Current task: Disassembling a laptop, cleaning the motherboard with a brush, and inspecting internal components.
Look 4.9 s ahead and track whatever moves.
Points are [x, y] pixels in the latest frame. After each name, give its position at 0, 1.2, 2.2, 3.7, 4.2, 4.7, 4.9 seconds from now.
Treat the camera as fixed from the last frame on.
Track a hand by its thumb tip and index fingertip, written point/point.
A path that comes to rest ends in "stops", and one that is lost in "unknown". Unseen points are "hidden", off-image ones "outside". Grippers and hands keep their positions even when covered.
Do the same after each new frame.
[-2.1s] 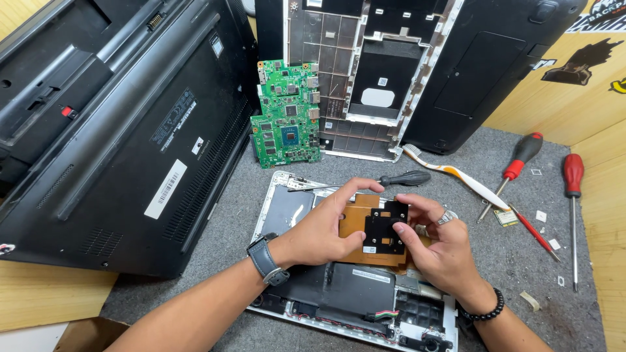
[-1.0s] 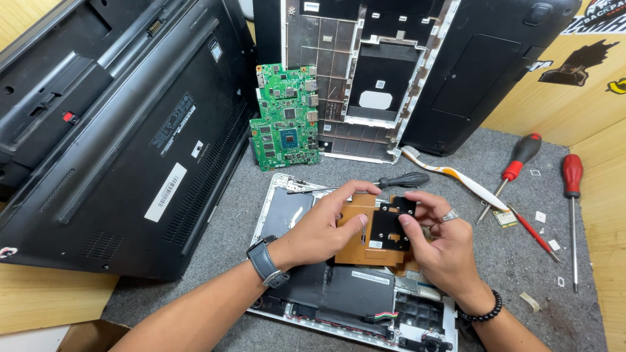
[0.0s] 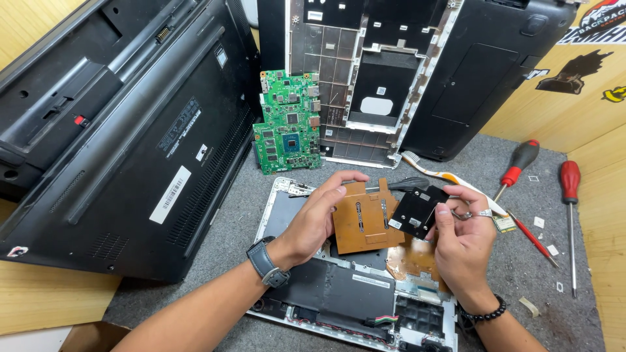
small black metal bracket: [418, 212] [388, 210] [378, 244] [377, 227] stops
left hand: [343, 187]/[366, 182] [361, 213]/[367, 185] [370, 227]/[375, 196] [367, 226]/[369, 188] [366, 230]/[376, 192] stops
right hand: [442, 204]/[446, 191] [407, 226]/[421, 205] [405, 227]/[405, 207] [377, 261]/[379, 216] [380, 252]/[402, 197] [378, 251]/[396, 196] [378, 250]/[396, 196]

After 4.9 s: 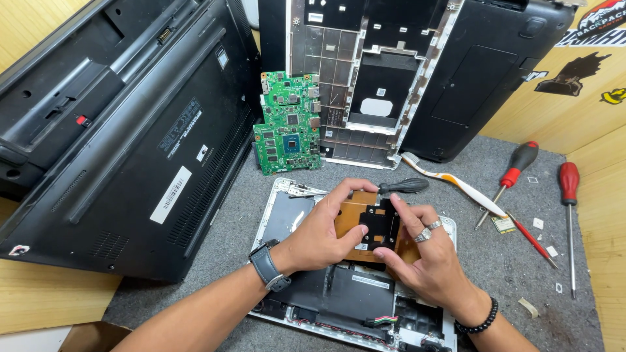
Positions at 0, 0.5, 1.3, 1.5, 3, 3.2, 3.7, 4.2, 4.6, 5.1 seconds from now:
copper heat spreader plate with black underside: [365, 227] [367, 230] [367, 229] [366, 229] [367, 227] [367, 227] [367, 232] [364, 233] [366, 240] [366, 242]
small black metal bracket: [379, 226] [381, 231] [378, 231] [377, 231] [379, 227] [376, 219] [379, 223] [378, 227] [378, 230] [384, 238]
left hand: [364, 227]/[375, 193] [364, 237]/[379, 197] [359, 234]/[378, 194] [358, 234]/[378, 195] [361, 229]/[376, 193] [362, 234]/[376, 192] [371, 236]/[370, 196] [360, 223]/[370, 198] [377, 247]/[379, 209] [365, 242]/[386, 209]
right hand: [378, 251]/[396, 197] [375, 257]/[390, 204] [376, 258]/[391, 203] [376, 256]/[391, 203] [375, 254]/[398, 200] [389, 238]/[408, 197] [398, 225]/[395, 213] [401, 225]/[396, 201] [385, 236]/[392, 211] [386, 242]/[399, 212]

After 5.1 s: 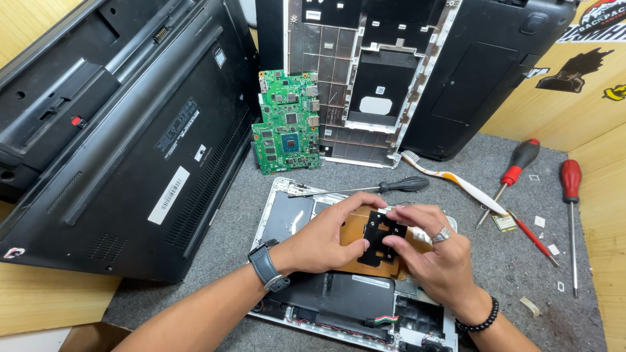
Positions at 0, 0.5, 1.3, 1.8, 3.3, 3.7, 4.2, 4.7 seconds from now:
copper heat spreader plate with black underside: [366, 242] [363, 230] [364, 231] [365, 230] [296, 211] [296, 214] [318, 232] [349, 234]
small black metal bracket: [383, 238] [374, 225] [371, 230] [373, 230] [406, 211] [399, 211] [362, 243] [381, 233]
left hand: [364, 242]/[386, 208] [355, 231]/[376, 196] [352, 233]/[376, 198] [357, 234]/[377, 197] [276, 147]/[330, 187] [292, 158]/[336, 189] [327, 181]/[348, 196] [340, 224]/[351, 199]
right hand: [386, 242]/[399, 212] [381, 244]/[393, 199] [387, 245]/[390, 208] [388, 243]/[393, 208] [421, 217]/[434, 214] [416, 218]/[429, 207] [384, 242]/[378, 223] [403, 226]/[398, 217]

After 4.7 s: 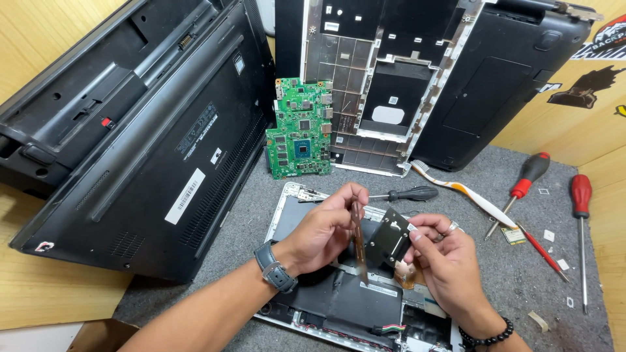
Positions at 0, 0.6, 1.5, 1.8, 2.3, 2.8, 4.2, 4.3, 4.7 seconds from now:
copper heat spreader plate with black underside: [359, 240] [376, 240] [387, 231] [392, 235] [385, 237] [383, 237] [401, 270] stops
small black metal bracket: [390, 240] [413, 238] [396, 223] [396, 226] [388, 234] [393, 241] hidden hidden hidden
left hand: [350, 229]/[362, 205] [366, 217]/[378, 199] [367, 207]/[362, 203] [380, 223]/[381, 198] [377, 235]/[388, 204] [384, 257]/[385, 202] [364, 257]/[355, 274] [361, 258]/[354, 275] [358, 254]/[352, 272]
right hand: [412, 234]/[407, 224] [420, 232]/[416, 215] [420, 227]/[424, 226] [419, 227]/[424, 227] [411, 231]/[421, 230] [413, 232]/[419, 221] [430, 298]/[421, 289] [426, 303]/[416, 289] [429, 302]/[414, 292]

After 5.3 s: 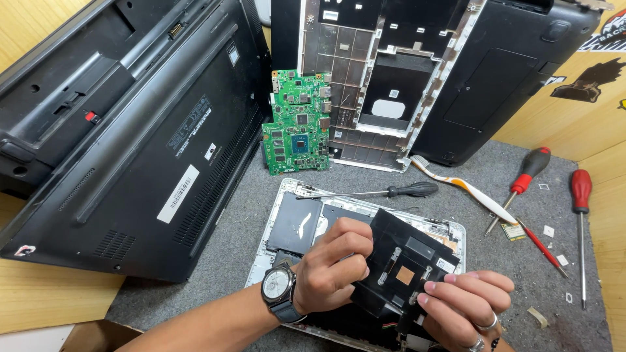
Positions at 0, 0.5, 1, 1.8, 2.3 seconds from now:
copper heat spreader plate with black underside: [404, 272] [404, 273] [402, 265] [384, 232] [379, 221]
small black metal bracket: hidden hidden hidden [402, 227] [419, 212]
left hand: [355, 254]/[351, 275] [367, 257]/[351, 274] [385, 266]/[361, 267] [385, 232]/[378, 200] [372, 213]/[358, 197]
right hand: [439, 308]/[423, 300] [428, 308]/[422, 306] [439, 298]/[433, 290] [406, 239]/[431, 211] [432, 223]/[443, 239]

